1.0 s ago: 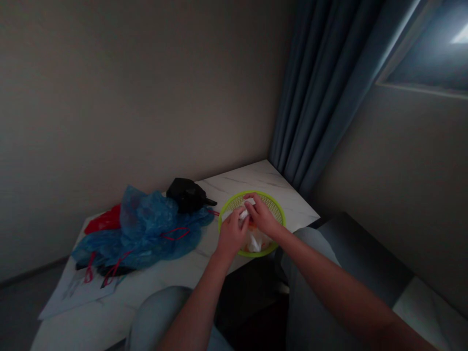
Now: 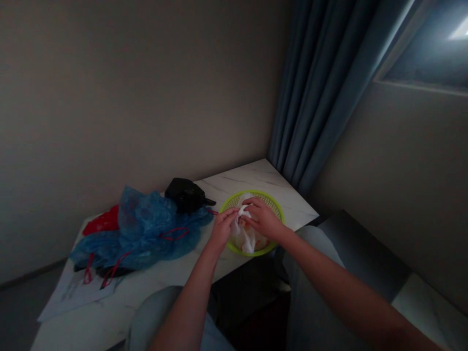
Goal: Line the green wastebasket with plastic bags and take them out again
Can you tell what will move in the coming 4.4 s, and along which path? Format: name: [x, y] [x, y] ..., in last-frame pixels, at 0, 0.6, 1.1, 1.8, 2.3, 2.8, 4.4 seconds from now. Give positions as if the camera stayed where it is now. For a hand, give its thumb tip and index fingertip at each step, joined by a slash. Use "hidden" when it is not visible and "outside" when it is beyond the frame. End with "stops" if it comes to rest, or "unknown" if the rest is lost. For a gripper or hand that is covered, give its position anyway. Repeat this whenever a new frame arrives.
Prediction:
white plastic bag with orange print: [248, 228] [249, 221] [251, 220] [251, 215] [219, 197] [152, 232] [130, 291]
left hand: [238, 212]/[241, 212] [219, 206]/[221, 204] [222, 205]/[221, 202] [237, 213]/[235, 210] [196, 208]/[187, 206] [121, 253]/[106, 251] [160, 231]/[155, 236]
right hand: [242, 218]/[240, 214] [267, 207]/[266, 215] [275, 200]/[273, 210] [279, 192]/[272, 204] [287, 191]/[286, 197] [281, 195]/[282, 197] [274, 197]/[277, 199]

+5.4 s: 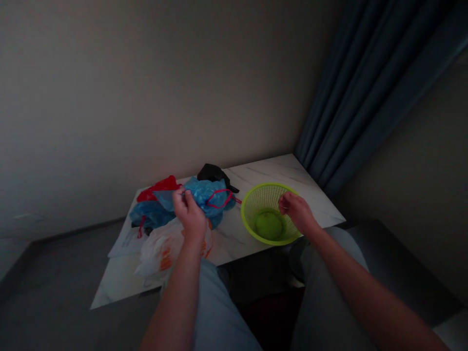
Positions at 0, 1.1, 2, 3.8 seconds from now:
blue plastic bag with red drawstring: [201, 200] [226, 220] [230, 233] [252, 259]
left hand: [187, 192]/[191, 193] [254, 226]/[254, 217] [246, 213]/[247, 212] unknown
right hand: [284, 196]/[283, 201] [260, 217]/[261, 228] [255, 227]/[254, 220] [282, 258]/[283, 256]

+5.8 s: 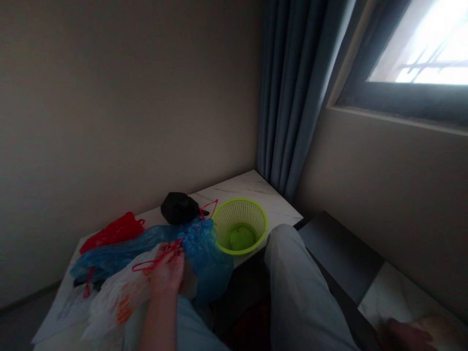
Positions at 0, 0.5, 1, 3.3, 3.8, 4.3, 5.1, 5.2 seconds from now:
blue plastic bag with red drawstring: [206, 258] [206, 257] [206, 257] [206, 259] [206, 261] [206, 260] [195, 251] [195, 251]
wooden plank: hidden [348, 259] [326, 244] hidden hidden hidden [353, 264] [353, 264]
left hand: [176, 249]/[166, 245] [176, 251]/[166, 245] [175, 251]/[165, 246] [173, 252]/[163, 248] [172, 252]/[163, 248] [173, 252]/[163, 247] [156, 244]/[145, 245] [156, 242]/[146, 243]

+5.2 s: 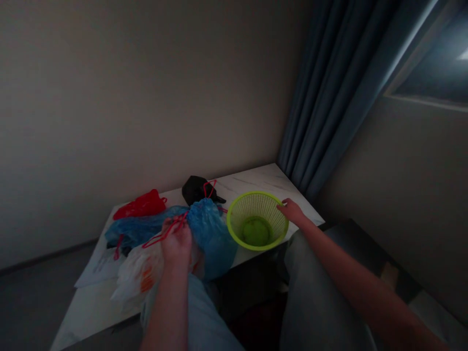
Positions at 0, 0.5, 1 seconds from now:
green wastebasket: [257, 220] [259, 219] [262, 200]
left hand: [177, 222]/[168, 222] [191, 218]/[182, 209] [183, 258]/[160, 245]

